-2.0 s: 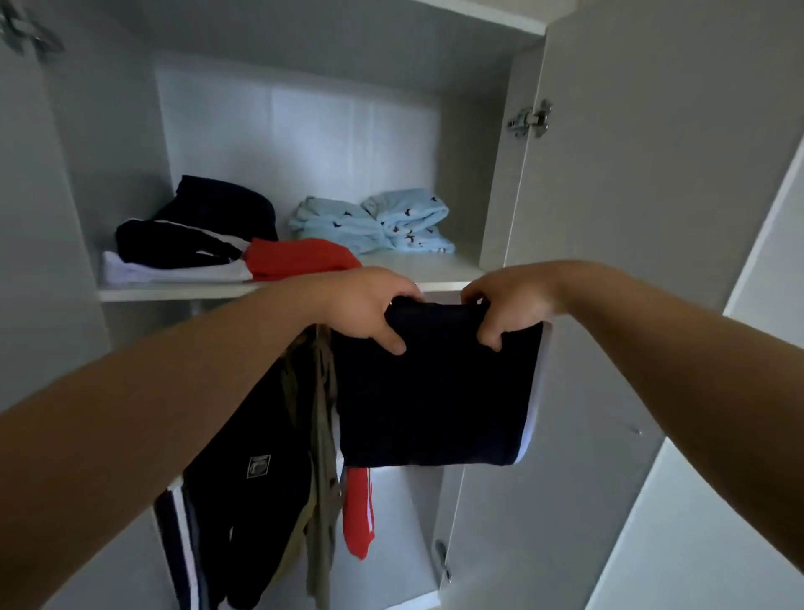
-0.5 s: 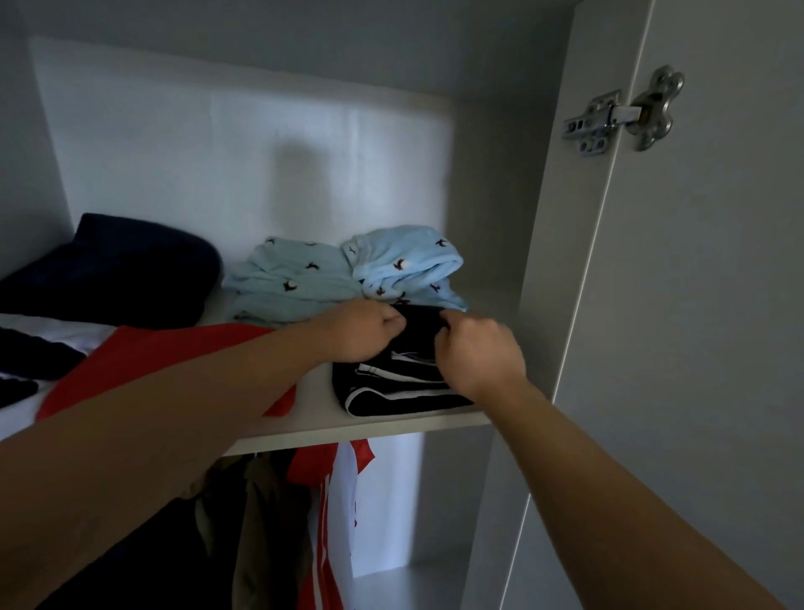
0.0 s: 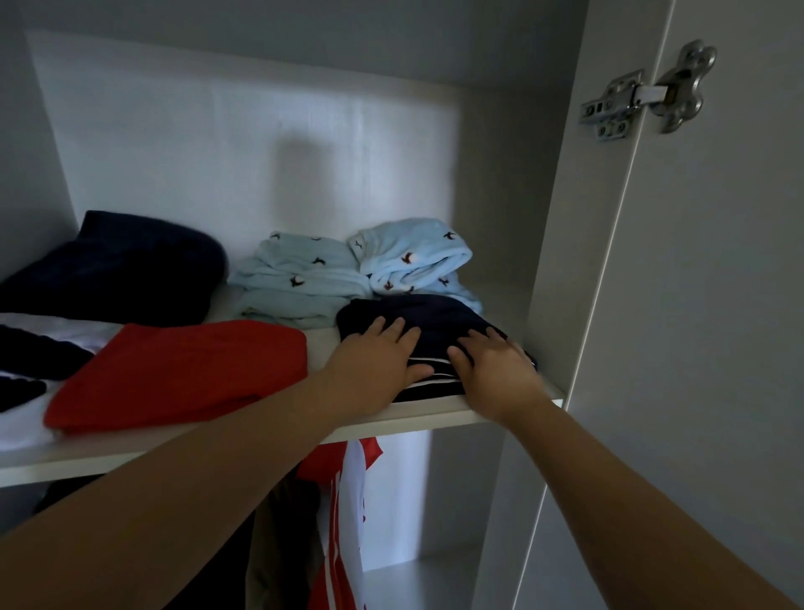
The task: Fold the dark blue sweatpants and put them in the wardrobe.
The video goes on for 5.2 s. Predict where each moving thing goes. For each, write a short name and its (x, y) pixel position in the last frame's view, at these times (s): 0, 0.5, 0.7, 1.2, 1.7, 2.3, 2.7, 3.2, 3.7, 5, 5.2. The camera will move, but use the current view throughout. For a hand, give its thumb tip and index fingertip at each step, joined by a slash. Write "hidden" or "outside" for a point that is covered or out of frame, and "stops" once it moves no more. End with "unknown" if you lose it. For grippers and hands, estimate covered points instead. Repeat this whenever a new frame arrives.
left hand: (427, 365)/(412, 324) (450, 404)/(451, 393) outside unknown
right hand: (453, 349)/(458, 345) (528, 391)/(520, 392) outside unknown

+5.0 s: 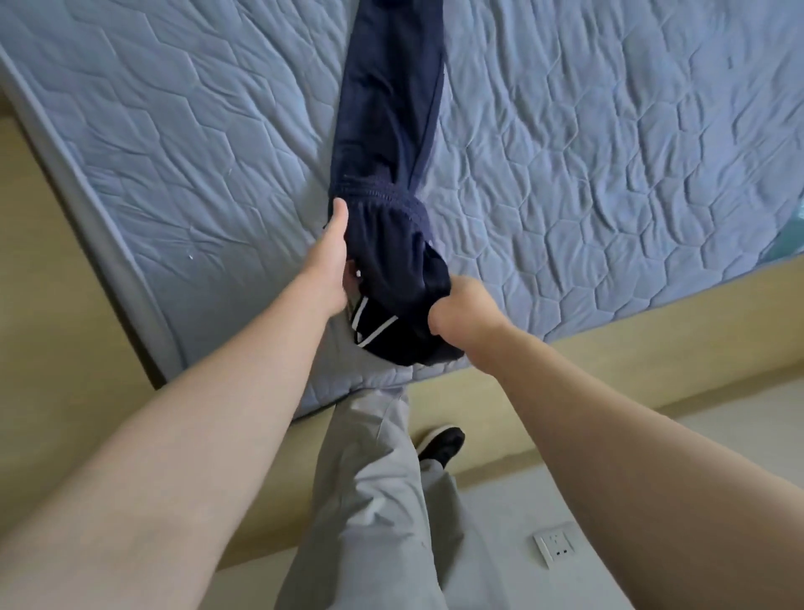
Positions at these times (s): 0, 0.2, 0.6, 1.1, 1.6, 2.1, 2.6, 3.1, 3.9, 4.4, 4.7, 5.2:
dark blue sweatpants with white stripes: (389, 226) (408, 253) (456, 328) hidden hidden hidden hidden hidden hidden hidden hidden (532, 366)
left hand: (350, 197)/(371, 228) (378, 219)/(390, 253) unknown
right hand: (446, 318)/(431, 310) (470, 375)/(456, 372) (659, 533)/(687, 393) unknown

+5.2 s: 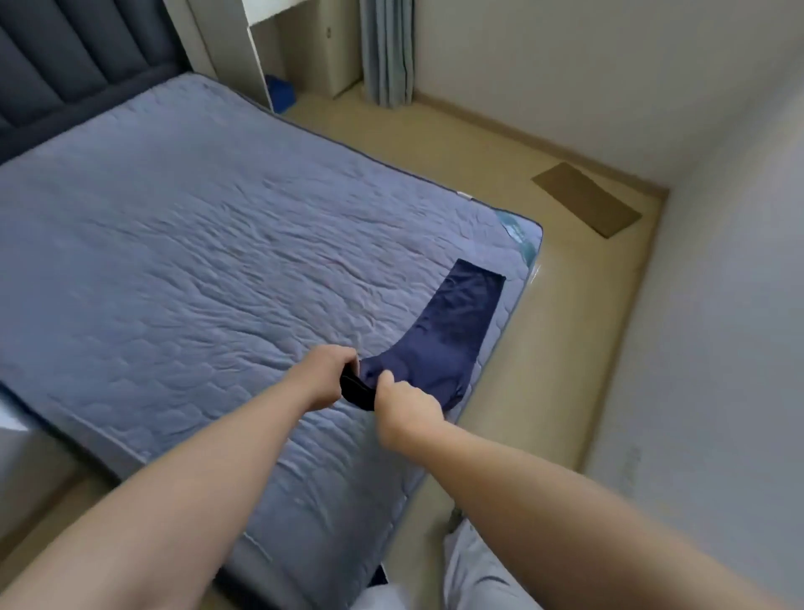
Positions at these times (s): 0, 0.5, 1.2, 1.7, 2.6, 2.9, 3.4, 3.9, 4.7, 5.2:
dark blue sweatpants with white stripes: (440, 340) (321, 486) (365, 429) (414, 392) (421, 391) (421, 387) (413, 391) (424, 384) (391, 402) (382, 430)
left hand: (331, 380)/(352, 379) (169, 609)/(199, 607) (304, 456)/(321, 453) (394, 366)/(406, 363) (421, 349)/(424, 350) (425, 342)/(424, 342) (422, 348)/(429, 346) (424, 336)/(427, 319) (372, 383)/(378, 387) (335, 450)/(347, 465)
right hand: (388, 416)/(387, 391) outside (365, 476)/(375, 465) (431, 387)/(437, 379) (448, 367)/(453, 365) (445, 355)/(451, 355) (446, 366)/(448, 360) (447, 353)/(448, 348) (395, 399)/(390, 378) (367, 479)/(362, 443)

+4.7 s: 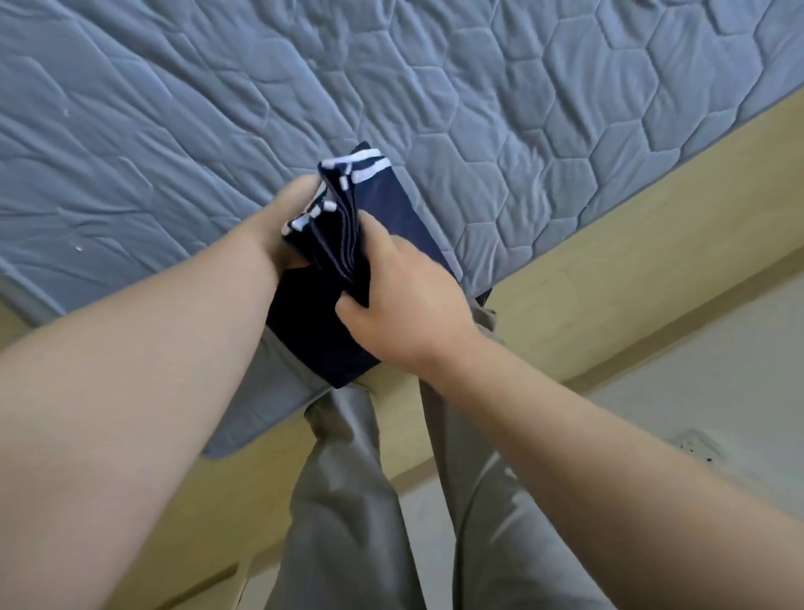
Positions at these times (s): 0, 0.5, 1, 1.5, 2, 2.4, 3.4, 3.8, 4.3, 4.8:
dark blue sweatpants with white stripes: (345, 264) (330, 281) (321, 288) outside outside outside outside hidden hidden outside
left hand: (331, 184)/(336, 205) (228, 287)/(259, 305) (294, 304)/(290, 303) outside unknown
right hand: (341, 291)/(356, 216) (278, 352)/(290, 284) (341, 304)/(341, 288) outside outside unknown

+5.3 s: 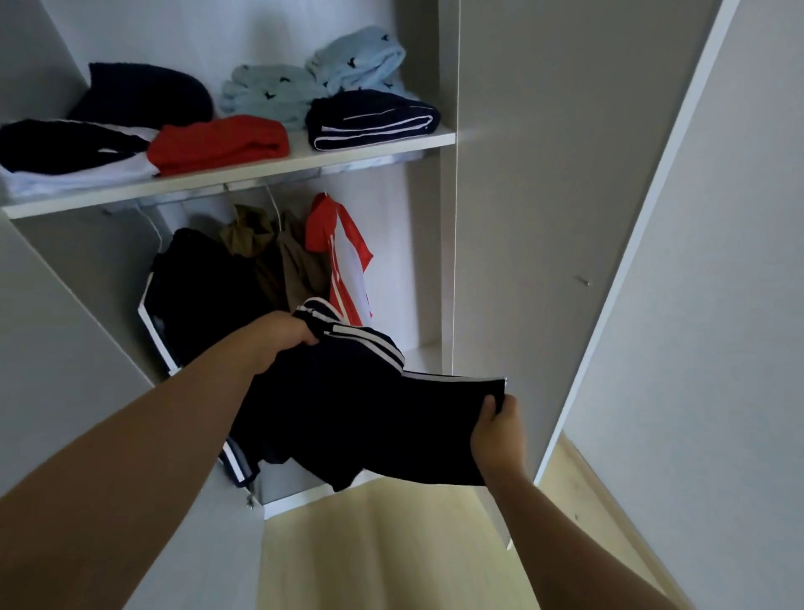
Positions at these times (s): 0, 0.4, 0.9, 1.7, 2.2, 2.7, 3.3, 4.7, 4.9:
dark blue sweatpants with white stripes: (371, 409) (360, 430) (356, 416) (339, 339) (330, 281) (320, 202) (346, 63) (368, 109) (361, 117)
left hand: (314, 350)/(308, 341) (352, 372)/(348, 382) (370, 344)/(373, 350) (345, 294)/(341, 286) (338, 237)/(338, 239) (327, 169)/(329, 164) outside (320, 64)/(324, 97) (320, 70)/(303, 72)
right hand: (491, 398)/(487, 407) (404, 349)/(395, 365) (370, 368)/(364, 340) (303, 389)/(316, 313) (320, 337)/(325, 244) (336, 244)/(334, 184) (413, 20)/(413, 53) (386, 78)/(398, 85) (388, 97)/(406, 78)

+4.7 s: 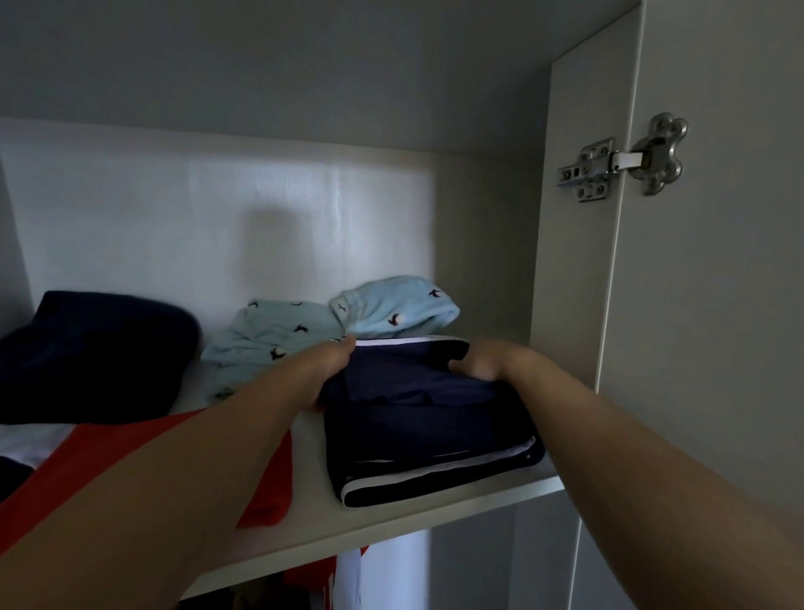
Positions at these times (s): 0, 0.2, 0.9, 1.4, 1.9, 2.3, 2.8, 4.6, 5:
dark blue sweatpants with white stripes: (421, 396) (409, 406) (416, 423) (401, 407) stops
light blue patterned fleece garment: (397, 309) (397, 309) (397, 309) (409, 312) (398, 317) (395, 312) (365, 241) (292, 303) (299, 322)
left hand: (358, 333)/(354, 366) (356, 341)/(332, 338) (413, 383)/(393, 357) (385, 297)/(380, 282) (398, 329)/(396, 332) (384, 316)/(381, 321) (329, 229)/(359, 267) (264, 254)/(226, 229) (294, 277)/(287, 266)
right hand: (450, 360)/(460, 362) (449, 380)/(470, 351) (421, 382)/(438, 354) (443, 270)/(458, 279) (418, 303)/(425, 332) (411, 301)/(413, 311) (390, 210)/(406, 218) (313, 258)/(319, 215) (307, 277)/(312, 278)

